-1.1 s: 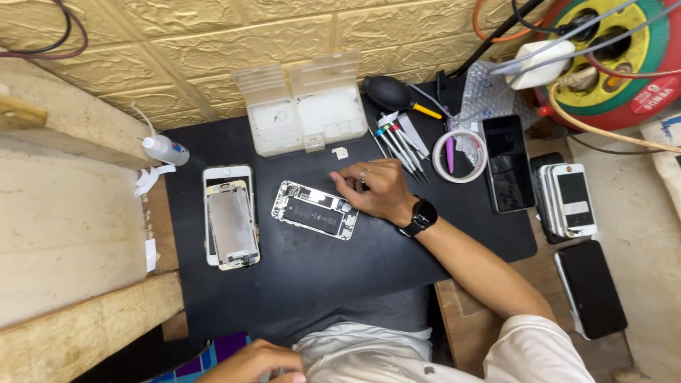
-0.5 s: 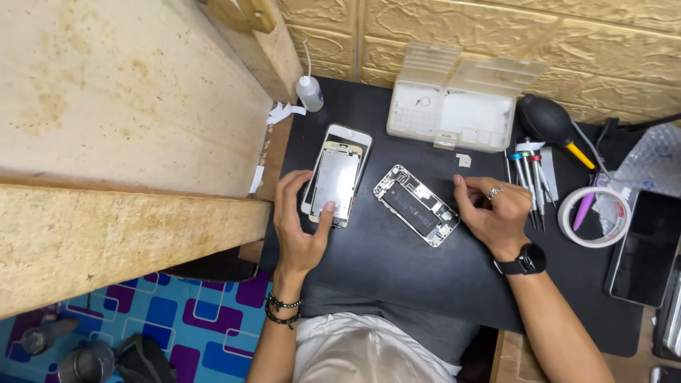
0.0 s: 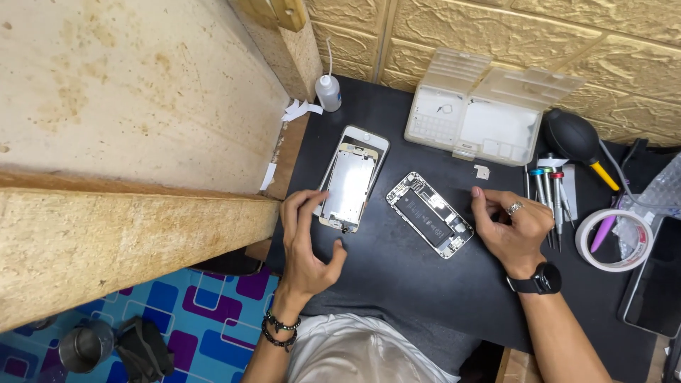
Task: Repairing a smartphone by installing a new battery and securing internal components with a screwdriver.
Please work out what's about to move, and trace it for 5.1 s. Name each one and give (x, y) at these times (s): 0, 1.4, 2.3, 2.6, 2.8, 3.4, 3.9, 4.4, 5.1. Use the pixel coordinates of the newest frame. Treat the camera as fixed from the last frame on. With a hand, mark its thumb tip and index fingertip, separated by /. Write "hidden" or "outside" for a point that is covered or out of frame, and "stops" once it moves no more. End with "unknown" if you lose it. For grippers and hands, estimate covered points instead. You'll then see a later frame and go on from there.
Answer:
phone screen assembly with silver backplate: (349, 187) (349, 187) (353, 189) (356, 189) (356, 187) (356, 193) (334, 161) (342, 167) (325, 170)
opened phone body with black battery: (430, 215) (430, 215) (430, 215) (430, 215) (428, 210) (431, 216) (408, 201) (375, 193) (362, 194)
left hand: (340, 236)/(330, 195) (359, 229)/(330, 193) (346, 237)/(319, 185) (347, 236)/(328, 188) (345, 236)/(330, 188) (326, 197)/(331, 197) (316, 192)/(315, 181) (330, 204)/(325, 193) (309, 210)/(305, 200)
right hand: (480, 187)/(479, 199) (480, 186)/(481, 198) (480, 187)/(479, 200) (419, 239)/(457, 192) (420, 243)/(450, 196) (424, 238)/(449, 209) (420, 214)/(421, 198) (380, 210)/(388, 192) (378, 209)/(389, 188)

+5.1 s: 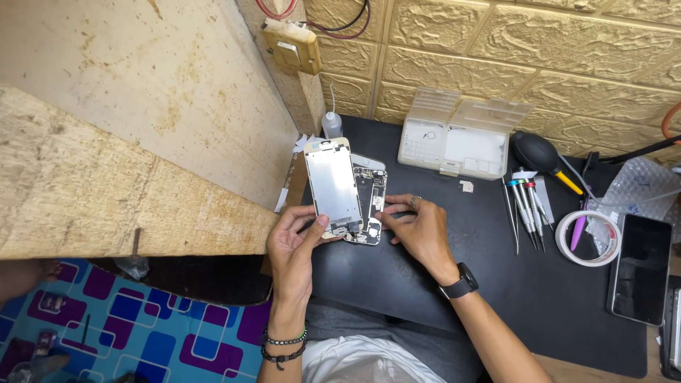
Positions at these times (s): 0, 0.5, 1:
phone screen assembly with silver backplate: (333, 186) (353, 198) (427, 220)
left hand: (323, 216)/(318, 210) (343, 225)/(337, 212) (425, 255)/(422, 186)
right hand: (380, 218)/(388, 201) (395, 210)/(398, 203) (554, 218)/(567, 208)

